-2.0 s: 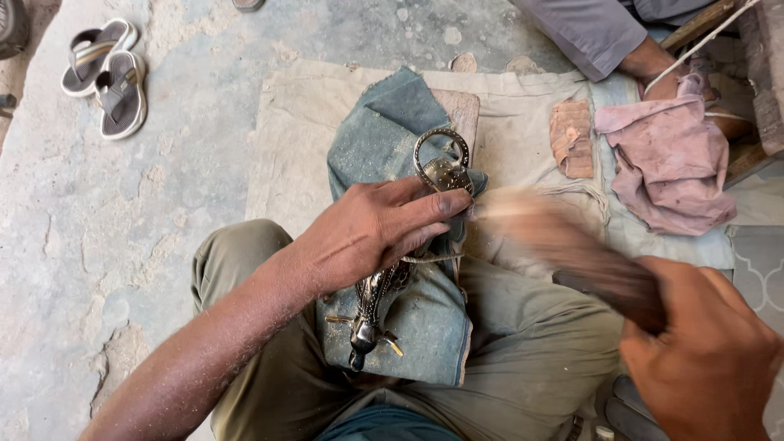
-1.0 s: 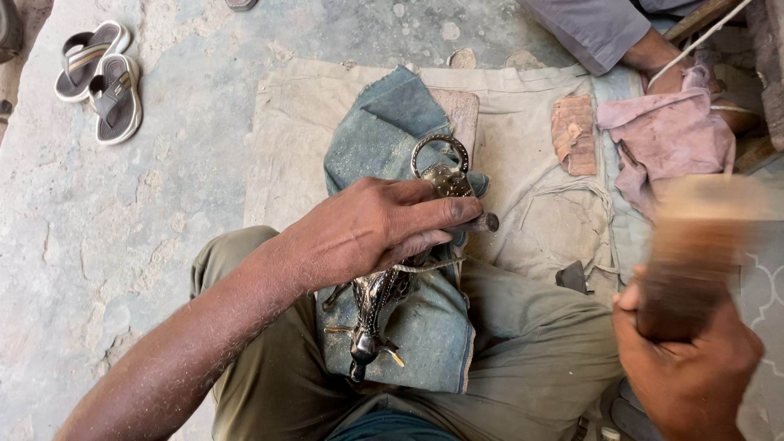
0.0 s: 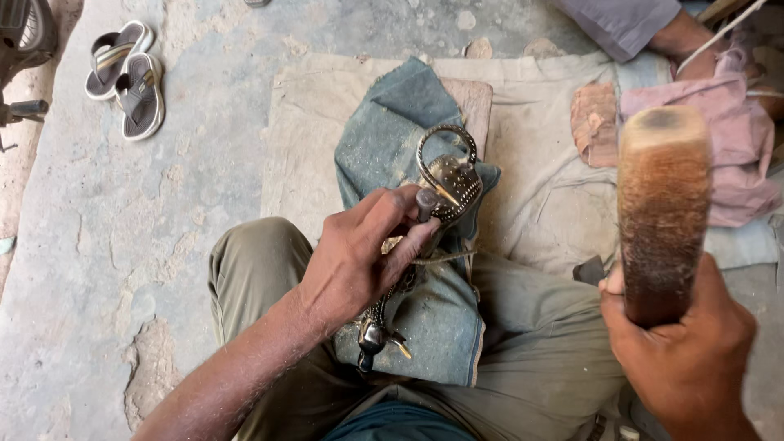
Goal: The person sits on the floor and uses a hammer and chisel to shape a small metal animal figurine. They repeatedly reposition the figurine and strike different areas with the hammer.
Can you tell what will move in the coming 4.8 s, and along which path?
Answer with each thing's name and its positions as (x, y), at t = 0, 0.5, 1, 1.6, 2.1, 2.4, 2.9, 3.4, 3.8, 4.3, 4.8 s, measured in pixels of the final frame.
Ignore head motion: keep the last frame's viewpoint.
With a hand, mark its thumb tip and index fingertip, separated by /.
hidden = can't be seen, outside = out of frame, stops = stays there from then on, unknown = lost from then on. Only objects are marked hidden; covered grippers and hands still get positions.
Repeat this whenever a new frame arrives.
wooden mallet stick: (662, 239) (576, 269) (574, 267) (683, 252) (589, 265) (627, 267) (722, 256) (607, 273) (704, 272) (591, 272) (614, 259)
small metal chisel: (425, 202) (442, 215) (444, 218) (461, 216) (461, 220) (471, 220) (475, 219) (468, 225) (478, 224) (430, 209) (440, 215)
left hand: (429, 231)/(423, 195) (430, 234)/(439, 195) (435, 235)/(445, 201) (441, 240)/(463, 200) (444, 242)/(469, 200) (448, 245)/(477, 200) (450, 243)/(485, 203) (455, 243)/(483, 205) (453, 243)/(483, 206) (428, 238)/(422, 203) (429, 241)/(437, 200)
right hand: (606, 282)/(637, 255) (626, 321)/(640, 265) (641, 319)/(643, 269) (629, 290)/(665, 266) (647, 317)/(650, 268) (626, 298)/(668, 256) (640, 289)/(679, 263) (644, 324)/(650, 275) (634, 301)/(667, 284) (635, 316)/(657, 263) (629, 305)/(656, 253)

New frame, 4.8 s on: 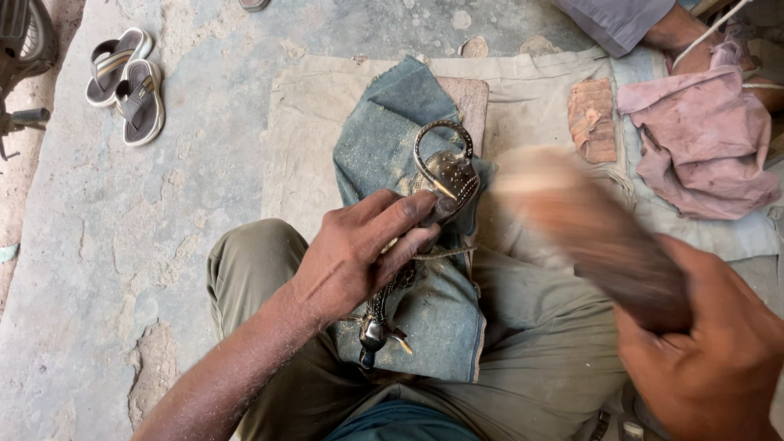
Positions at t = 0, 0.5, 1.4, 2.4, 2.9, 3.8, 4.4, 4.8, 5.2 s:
wooden mallet stick: (612, 251) (707, 225) (711, 228) (595, 251) (630, 255) (579, 246) (697, 197) (659, 208) (603, 228)
small metal chisel: (439, 211) (445, 210) (453, 212) (463, 218) (447, 214) (440, 216) (446, 210) (450, 209) (455, 212)
left hand: (428, 237)/(435, 196) (432, 239)/(444, 194) (435, 239)/(454, 197) (444, 245)/(467, 204) (434, 243)/(451, 205) (430, 243)/(439, 201) (435, 242)/(449, 197) (434, 241)/(447, 197) (439, 244)/(455, 194)
right hand: (628, 297)/(654, 243) (623, 289)/(649, 248) (622, 292)/(644, 255) (635, 319)/(647, 263) (636, 312)/(664, 273) (650, 310)/(645, 254) (626, 277)/(648, 232) (613, 257)/(638, 225) (627, 288)/(636, 242)

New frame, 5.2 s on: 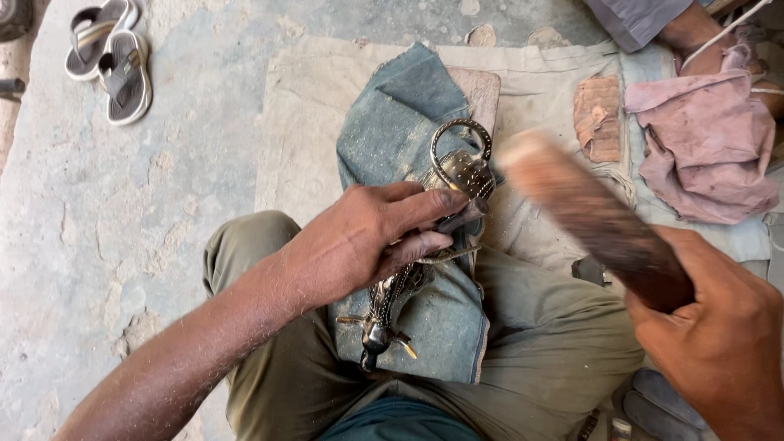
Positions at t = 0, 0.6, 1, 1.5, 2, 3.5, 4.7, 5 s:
wooden mallet stick: (610, 233) (621, 247) (719, 279) (555, 267) (547, 256) (565, 263) (575, 242) (574, 247)
small metal chisel: (466, 214) (469, 217) (470, 217) (195, 143) hidden (283, 268) hidden hidden
left hand: (448, 246)/(466, 195) (452, 248)/(477, 198) (456, 246)/(485, 201) (217, 153)/(202, 134) (248, 318)/(238, 319) (290, 273)/(284, 256) (333, 313)/(326, 319) (336, 336)/(325, 332)
right hand: (630, 294)/(643, 248) (630, 295)/(642, 263) (633, 283)/(657, 266) (524, 280)/(537, 253) (510, 276)/(522, 249) (528, 278)/(545, 269) (533, 268)/(551, 253) (530, 268)/(549, 256)

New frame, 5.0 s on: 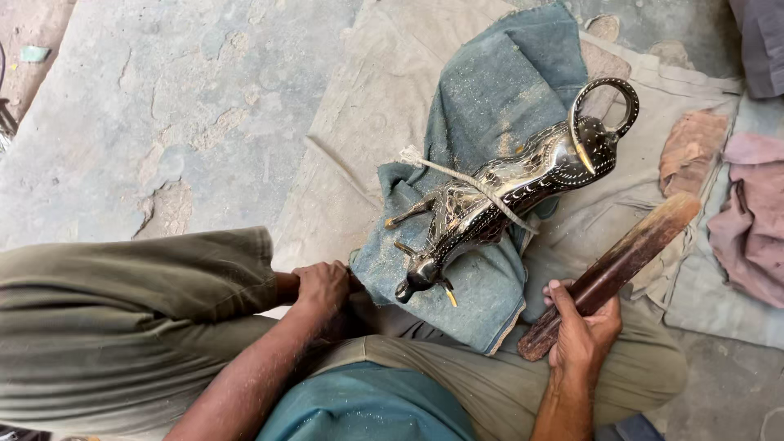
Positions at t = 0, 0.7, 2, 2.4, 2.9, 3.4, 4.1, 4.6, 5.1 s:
wooden mallet stick: (610, 276) (580, 273) (731, 388) outside outside outside outside outside outside
small metal chisel: hidden hidden (596, 202) (605, 222) (622, 234) (627, 249) (640, 259) (636, 265) (636, 267)
left hand: (342, 277)/(332, 269) (393, 318)/(398, 302) (561, 212)/(634, 185) (569, 227)/(650, 206) (578, 244)/(661, 225) (577, 256)/(671, 246) (589, 260)/(693, 264) (581, 266)/(680, 275) (584, 268)/(685, 278)
right hand: (556, 280)/(580, 275) (529, 272)/(548, 270) (588, 386)/(630, 359) outside outside outside outside outside outside

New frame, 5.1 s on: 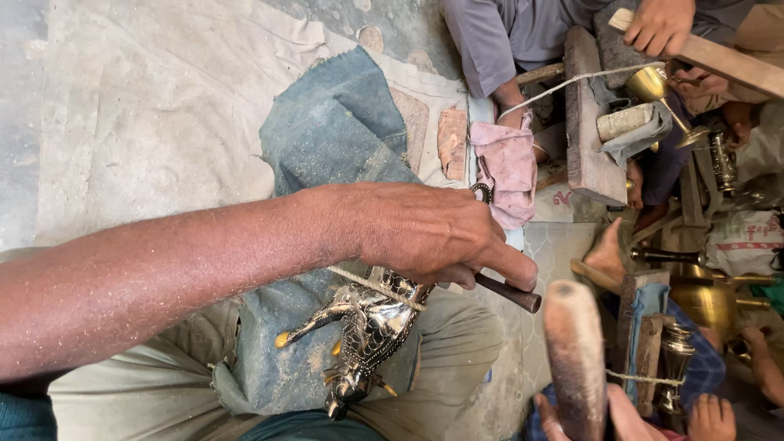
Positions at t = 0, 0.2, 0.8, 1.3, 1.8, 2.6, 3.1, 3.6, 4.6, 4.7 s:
wooden mallet stick: (578, 374) (666, 427) (644, 431) (402, 403) (388, 422) (380, 376) (580, 297) (614, 279) (592, 309) (634, 318)
small metal chisel: (502, 289) (504, 291) (503, 291) (353, 252) (348, 241) (410, 241) (454, 245) (464, 259) (475, 276) (479, 278)
left hand: (469, 298)/(533, 291) (472, 298)/(537, 293) (475, 297)/(534, 294) (339, 274)/(354, 241) (334, 256)/(360, 225) (406, 264)/(423, 226) (431, 274)/(464, 228) (437, 282)/(480, 245) (446, 296)/(494, 261) (449, 300)/(500, 266)
right hand: (560, 392)/(591, 373) (558, 391)/(588, 371) (557, 395)/(589, 369) (408, 405)/(428, 377) (350, 313)/(450, 241) (337, 376)/(338, 333) (552, 337)/(576, 306) (546, 332)/(561, 305) (564, 335)/(579, 325) (566, 339)/(578, 326)

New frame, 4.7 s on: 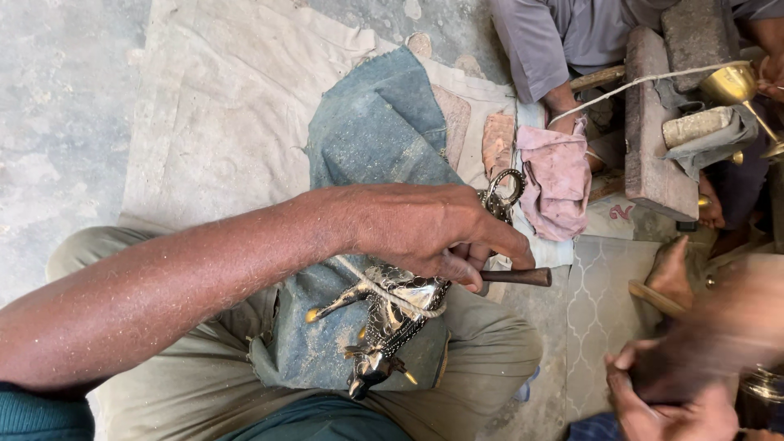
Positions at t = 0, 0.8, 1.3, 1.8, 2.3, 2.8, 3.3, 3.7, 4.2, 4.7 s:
wooden mallet stick: (698, 343) (626, 337) (635, 346) (722, 355) (682, 314) (671, 321) (720, 345) (622, 326) (621, 337) (718, 406)
small metal chisel: (512, 277) (511, 283) (512, 286) (513, 256) (514, 255) (513, 261) (516, 269) (516, 275) stops
left hand: (478, 297)/(536, 266) (475, 302)/(535, 277) (476, 300)/(536, 279) (489, 281)/(545, 236) (487, 280)/(541, 237) (483, 283)/(534, 247) (485, 289)/(551, 260) (482, 291)/(543, 263) (479, 287)/(538, 268) (490, 292)/(556, 273)
right hand: (613, 358)/(628, 345) (622, 375)/(641, 355) (626, 381)/(649, 359) (621, 373)/(644, 378) (629, 346)/(646, 328) (622, 348)/(636, 343) (624, 347)/(643, 348) (616, 367)/(633, 352) (622, 370)/(639, 360) (633, 373)/(651, 368)

